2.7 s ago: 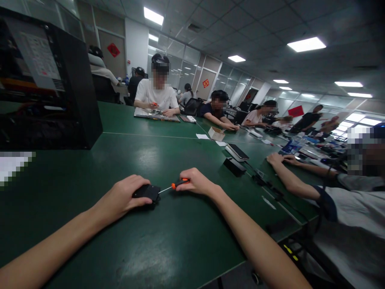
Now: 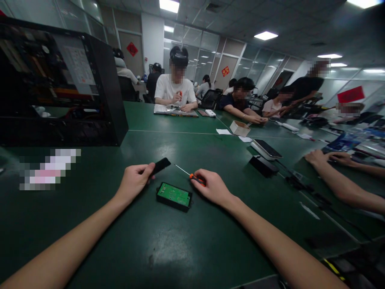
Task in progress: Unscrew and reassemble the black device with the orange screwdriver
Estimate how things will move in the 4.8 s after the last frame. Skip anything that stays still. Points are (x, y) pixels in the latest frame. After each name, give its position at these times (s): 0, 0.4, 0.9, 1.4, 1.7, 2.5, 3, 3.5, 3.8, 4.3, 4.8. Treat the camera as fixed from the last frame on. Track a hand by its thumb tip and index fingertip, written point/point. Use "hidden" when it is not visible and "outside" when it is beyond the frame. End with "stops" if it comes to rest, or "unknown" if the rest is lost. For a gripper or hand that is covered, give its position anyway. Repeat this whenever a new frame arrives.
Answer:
black device case with green circuit board: (174, 197) (174, 197) (174, 196) (171, 197) (172, 197) (253, 182) (289, 191) (293, 194) stops
flat black device cover: (158, 167) (161, 175) (164, 175) (158, 175) (161, 173) (164, 173) (168, 175) (177, 186) (181, 190) (265, 169) (292, 185)
left hand: (156, 163)/(156, 176) (159, 173)/(158, 171) (160, 174)/(160, 176) (158, 169)/(159, 171) (159, 172)/(161, 167) (164, 170)/(164, 165) (168, 172)/(166, 166) (178, 188)/(178, 187) (180, 191)/(183, 191) (181, 188)/(182, 188) (180, 185)/(182, 187)
right hand: (193, 181)/(193, 180) (192, 181)/(193, 180) (172, 211)/(173, 183) (172, 209)/(168, 189) (172, 210)/(168, 189) (250, 187)/(251, 173) (279, 187)/(284, 179) (184, 186)/(171, 185) (191, 195)/(178, 191) (258, 183)/(254, 171) (292, 189)/(289, 183)

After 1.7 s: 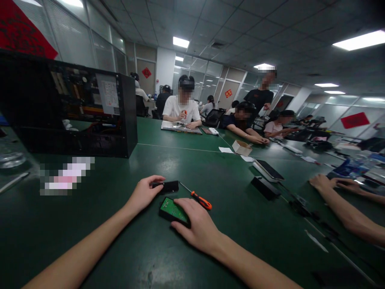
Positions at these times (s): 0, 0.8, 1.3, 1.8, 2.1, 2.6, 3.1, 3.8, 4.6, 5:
black device case with green circuit board: (175, 212) (255, 203) (293, 217) (296, 219) stops
flat black device cover: (166, 187) (171, 188) (175, 190) (181, 200) (185, 205) (266, 191) (296, 210) stops
left hand: (164, 185)/(166, 181) (169, 184)/(169, 179) (173, 186)/(171, 180) (182, 203)/(181, 202) (183, 206)/(186, 206) (184, 203)/(185, 203) (183, 200)/(185, 202) (183, 197)/(184, 200) stops
right hand: (174, 225)/(171, 203) (252, 208)/(253, 194) (283, 212)/(288, 203) (187, 201)/(175, 199) (193, 211)/(181, 206) (260, 205)/(256, 192) (297, 215)/(294, 208) (293, 217)/(289, 208) (297, 217)/(293, 215) (290, 212)/(290, 209)

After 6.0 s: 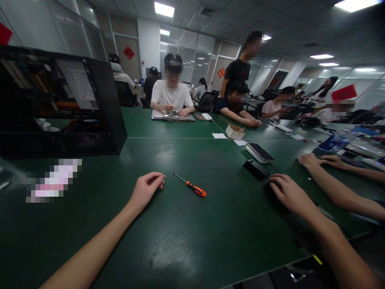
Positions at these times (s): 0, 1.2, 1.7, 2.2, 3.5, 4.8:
orange and black screwdriver: (191, 185) (190, 185) (186, 179) (184, 181) (197, 166) (192, 179)
black device case with green circuit board: (255, 172) (171, 200) (173, 201) (174, 201) (174, 197) (175, 197)
flat black device cover: (257, 168) (172, 194) (173, 196) (174, 195) (175, 190) (175, 192)
left hand: (165, 177)/(166, 178) (174, 202)/(176, 189) (165, 187)/(168, 184) (141, 151)/(141, 158) (178, 199)/(173, 176) (179, 202)/(175, 177)
right hand: (270, 182)/(267, 180) (192, 197)/(186, 181) (185, 183)/(183, 179) (181, 188)/(180, 184) (199, 168)/(202, 161) (193, 177)/(192, 177)

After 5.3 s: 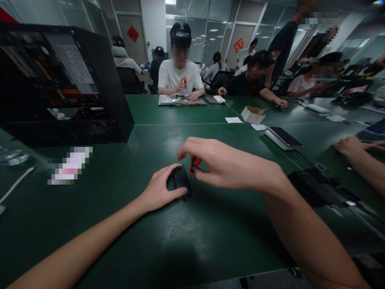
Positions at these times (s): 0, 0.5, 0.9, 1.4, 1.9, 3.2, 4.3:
orange and black screwdriver: (194, 167) (192, 170) (191, 166) (182, 161) (182, 161) (181, 164) (187, 163)
right hand: (194, 168)/(182, 166) (190, 168)/(181, 166) (187, 163)/(185, 163) (177, 159)/(176, 157) (178, 158)/(175, 155) (182, 163)/(170, 160) (184, 167)/(178, 165)

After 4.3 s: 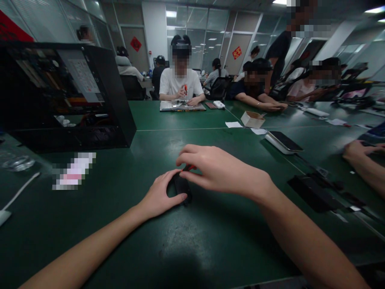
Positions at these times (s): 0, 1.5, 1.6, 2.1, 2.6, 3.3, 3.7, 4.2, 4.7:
orange and black screwdriver: (188, 169) (204, 187) (212, 189) (205, 195) (204, 196) (209, 193) (209, 191) (208, 190) (207, 186)
black device case with green circuit board: (182, 190) (176, 196) (175, 197) (176, 197) (176, 197) (177, 197) (177, 191) stops
flat black device cover: (182, 185) (176, 192) (176, 192) (177, 192) (177, 192) (177, 192) (177, 186) stops
left hand: (186, 194)/(181, 170) (181, 202)/(182, 187) (182, 205)/(182, 188) (185, 212)/(182, 188) (185, 212)/(181, 188) (187, 210)/(181, 187) (184, 193)/(180, 180) stops
right hand: (186, 172)/(179, 171) (212, 189)/(209, 192) (219, 191)/(216, 196) (213, 197)/(213, 202) (212, 199)/(212, 203) (200, 202)/(210, 198) (198, 198)/(209, 192) (198, 196)/(209, 191) (195, 195)/(206, 187)

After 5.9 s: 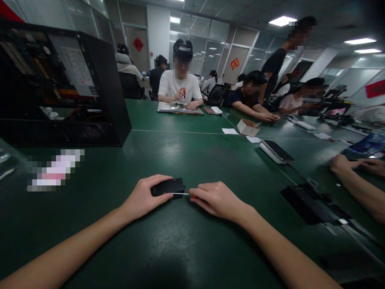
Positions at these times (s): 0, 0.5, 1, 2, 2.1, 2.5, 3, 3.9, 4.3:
orange and black screwdriver: (192, 196) (189, 197) (194, 198) (188, 198) (188, 197) (187, 198) (185, 198) (192, 183) (186, 184)
flat black device cover: (167, 187) (168, 187) (169, 187) (168, 187) (167, 187) (167, 187) (168, 188) (157, 172) (158, 177)
left hand: (173, 194)/(173, 180) (173, 196)/(173, 182) (173, 196)/(173, 181) (172, 196)/(173, 178) (170, 198)/(172, 179) (169, 198)/(172, 182) (171, 196)/(173, 181) (157, 169)/(158, 174) (157, 175)/(156, 173)
right hand: (193, 200)/(190, 196) (186, 203)/(184, 195) (193, 202)/(194, 199) (186, 204)/(177, 190) (187, 203)/(178, 190) (185, 204)/(178, 192) (181, 204)/(176, 189) (192, 187)/(191, 184) (182, 195)/(180, 182)

